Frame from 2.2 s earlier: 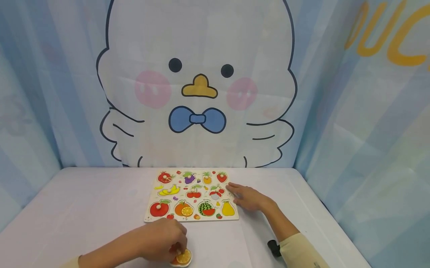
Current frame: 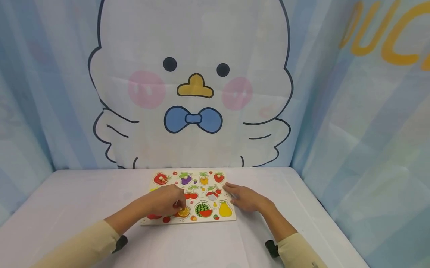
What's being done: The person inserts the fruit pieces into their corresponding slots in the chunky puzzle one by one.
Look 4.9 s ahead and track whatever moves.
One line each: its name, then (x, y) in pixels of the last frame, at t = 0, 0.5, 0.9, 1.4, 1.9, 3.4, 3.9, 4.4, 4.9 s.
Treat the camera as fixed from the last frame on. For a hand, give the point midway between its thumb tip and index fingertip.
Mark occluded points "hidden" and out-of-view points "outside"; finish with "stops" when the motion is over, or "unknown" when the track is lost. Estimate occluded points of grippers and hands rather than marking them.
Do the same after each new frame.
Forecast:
left hand: (185, 210) (185, 210) (185, 210) (185, 212) (193, 227) unknown

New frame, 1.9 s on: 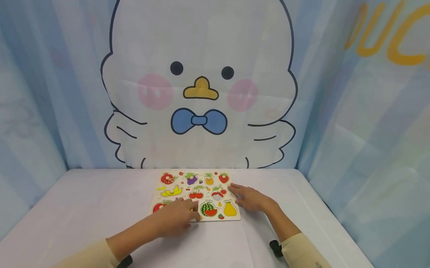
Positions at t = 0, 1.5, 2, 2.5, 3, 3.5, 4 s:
watermelon puzzle piece: hidden hidden hidden hidden (213, 261) (211, 249) (211, 234)

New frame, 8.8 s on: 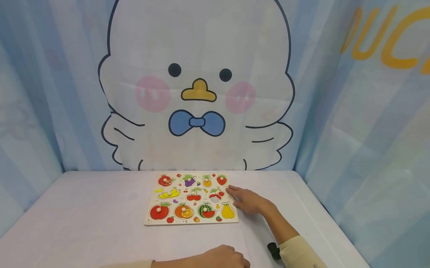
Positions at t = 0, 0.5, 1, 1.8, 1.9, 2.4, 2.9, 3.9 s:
yellow pear puzzle piece: hidden hidden hidden (232, 240) (231, 236) (228, 217) (228, 213) hidden
left hand: outside outside outside (235, 236) (234, 231) (230, 215) (229, 209) unknown

